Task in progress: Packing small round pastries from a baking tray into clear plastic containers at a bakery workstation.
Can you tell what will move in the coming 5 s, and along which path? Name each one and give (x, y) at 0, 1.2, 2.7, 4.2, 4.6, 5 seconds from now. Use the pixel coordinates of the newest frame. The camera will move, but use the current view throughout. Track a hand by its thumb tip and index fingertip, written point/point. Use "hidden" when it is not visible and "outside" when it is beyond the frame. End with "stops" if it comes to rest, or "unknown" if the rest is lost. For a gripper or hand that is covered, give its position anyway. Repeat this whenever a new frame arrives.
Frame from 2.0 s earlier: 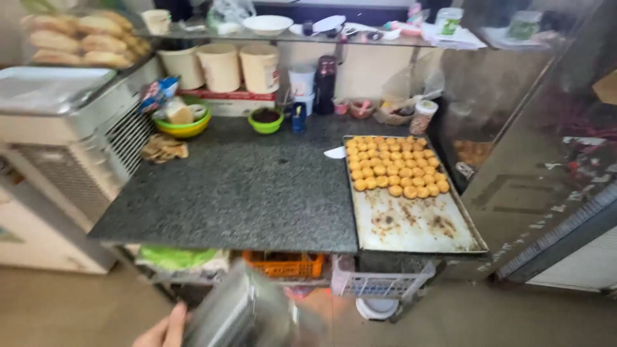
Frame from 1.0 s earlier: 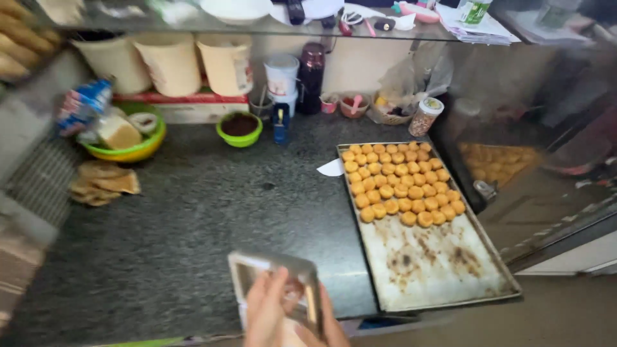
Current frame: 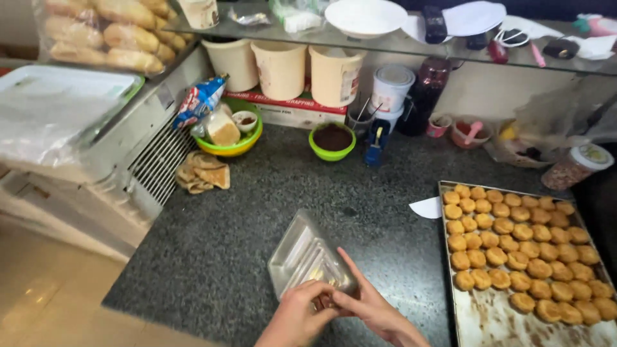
stack of clear plastic clamshell containers: (308, 265) (274, 272) (268, 261) (297, 239) stops
clear plastic clamshell container: hidden (268, 237) (379, 289) (412, 316) stops
small round golden pastry: (464, 280) (464, 280) (464, 280) (465, 259) (470, 281) (407, 271)
small round golden pastry: (481, 280) (481, 280) (481, 280) (483, 274) (478, 287) (452, 287)
left hand: (336, 311)/(336, 299) (249, 239)/(255, 236) (309, 280)/(308, 256) (479, 289)/(478, 273) (479, 288)/(477, 273) (418, 274)/(419, 257)
right hand: (334, 293)/(339, 249) (320, 287)/(323, 275) (407, 296)/(422, 285) (496, 278)/(492, 264) (484, 289)/(485, 274) (457, 282)/(462, 268)

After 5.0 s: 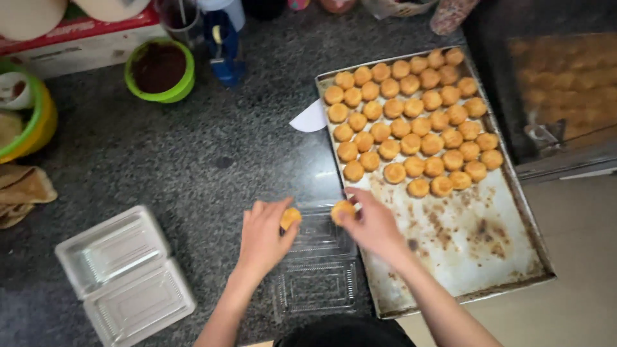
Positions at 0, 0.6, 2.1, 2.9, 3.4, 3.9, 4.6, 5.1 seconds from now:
small round golden pastry: (290, 219) (285, 248) stops
small round golden pastry: (342, 212) (303, 244) stops
small round golden pastry: (354, 172) (354, 172) (277, 226) (282, 227) stops
small round golden pastry: (370, 161) (370, 161) (330, 238) (331, 241) (331, 241) (331, 241) (331, 241) hidden
small round golden pastry: (389, 149) (389, 149) (389, 149) (389, 149) (389, 151) (313, 184) (310, 224) (307, 224)
small round golden pastry: (394, 173) (394, 173) (394, 173) (392, 173) (375, 203) (378, 214) (391, 229) (420, 234)
left hand: (297, 224)/(295, 202) (291, 252)/(288, 240) (281, 230)/(270, 212) (371, 167)/(371, 153) (388, 153)/(390, 145) (321, 193)/(310, 170) (321, 226)/(312, 217) (405, 175)/(426, 164)
right hand: (340, 215)/(345, 192) (300, 253)/(303, 230) (325, 252)/(326, 224) (391, 182)/(396, 162) (373, 208)/(383, 185) (375, 227)/(384, 201) (387, 238)/(396, 217) (419, 241)/(432, 222)

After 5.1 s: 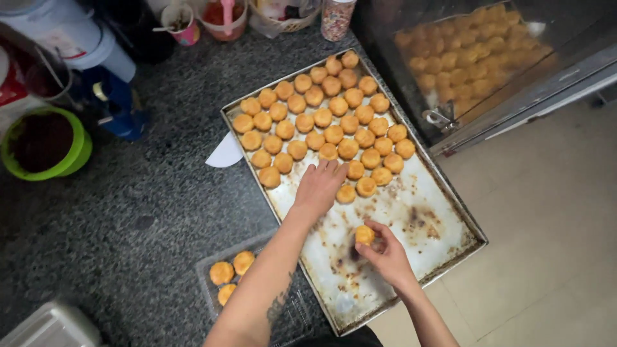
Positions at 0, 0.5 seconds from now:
small round golden pastry: (364, 234) (357, 223)
small round golden pastry: (338, 169) (319, 195)
left hand: (330, 185)/(345, 169) (322, 207)/(315, 189)
right hand: (357, 246)/(368, 223) (351, 233)/(360, 212)

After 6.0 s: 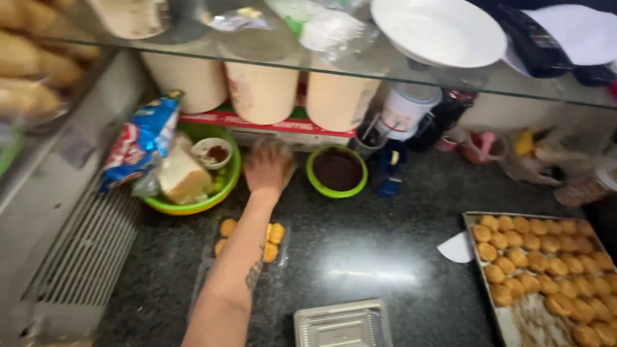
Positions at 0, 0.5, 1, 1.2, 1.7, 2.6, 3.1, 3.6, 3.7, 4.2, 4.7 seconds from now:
clear plastic clamshell container: (241, 270) (242, 271) (176, 269) (170, 265) stops
crumpled brown cloth: (269, 154) (268, 168) stops
small round golden pastry: (222, 248) (226, 248) (156, 250) stops
small round golden pastry: hidden (246, 250) (177, 250) stops
small round golden pastry: (228, 227) (231, 229) (162, 230) stops
small round golden pastry: (269, 253) (268, 253) (201, 250) stops
small round golden pastry: hidden (250, 231) (182, 232) stops
small round golden pastry: (278, 233) (278, 234) (211, 231) stops
small round golden pastry: (268, 231) (266, 233) (197, 231) stops
left hand: (288, 151)/(277, 142) (277, 341)/(265, 308) (206, 334)/(196, 305) outside/(219, 331) outside outside outside outside outside outside outside/(610, 335)

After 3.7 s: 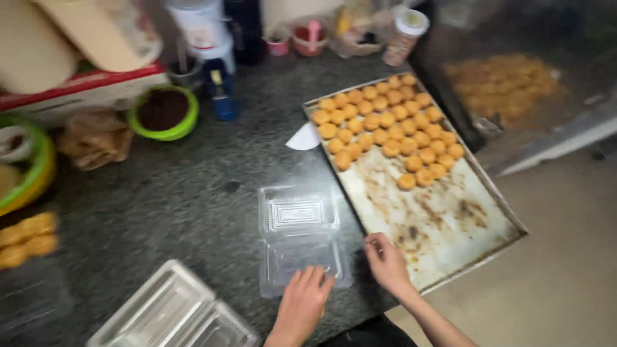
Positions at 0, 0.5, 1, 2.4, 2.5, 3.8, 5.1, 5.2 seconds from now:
clear plastic clamshell container: (303, 239) (314, 239) (334, 241) stops
small round golden pastry: (414, 164) (414, 164) (417, 162) (299, 232) (307, 234) hidden hidden hidden
small round golden pastry: (424, 176) (424, 176) (426, 176) (323, 223) (327, 226) (329, 232) stops
small round golden pastry: (342, 161) (342, 161) (342, 161) (342, 161) (342, 161) (345, 159) (302, 222) (303, 221)
small round golden pastry: (354, 151) (354, 151) (354, 151) (354, 151) (354, 151) (354, 150) (346, 227) (346, 226)
left hand: (322, 293)/(331, 279) (363, 266)/(358, 261) (418, 165)/(419, 154) (307, 236)/(303, 218) (314, 238)/(310, 222) (351, 162)/(345, 149) (313, 219)/(304, 211) (317, 214)/(309, 206)
right hand: (369, 247)/(366, 243) (430, 178)/(429, 173) (429, 180)/(429, 168) (321, 227)/(318, 208) (324, 230)/(321, 214) (362, 157)/(359, 144) (361, 219)/(359, 205) (378, 208)/(377, 197)

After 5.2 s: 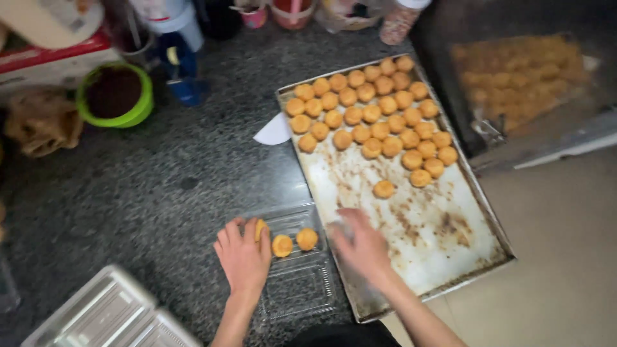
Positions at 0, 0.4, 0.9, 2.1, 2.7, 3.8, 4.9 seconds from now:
small round golden pastry: (371, 148) (371, 148) (375, 144) (282, 224) (278, 225) hidden (273, 226)
small round golden pastry: (420, 177) (420, 177) (424, 186) (414, 212) (419, 223) (310, 221) (304, 221)
small round golden pastry: (384, 189) (384, 189) (384, 189) (384, 189) hidden (295, 221) (289, 223)
left hand: (265, 231)/(258, 221) (362, 184)/(362, 176) (381, 154)/(378, 138) (289, 226)/(276, 222) (382, 197)/(395, 188) (295, 235)/(291, 200) (243, 263)/(239, 255)
right hand: (336, 228)/(339, 213) (425, 189)/(431, 173) (415, 189)/(429, 179) (407, 217)/(416, 203) (413, 228)/(423, 212) (309, 236)/(308, 207) (317, 241)/(321, 227)

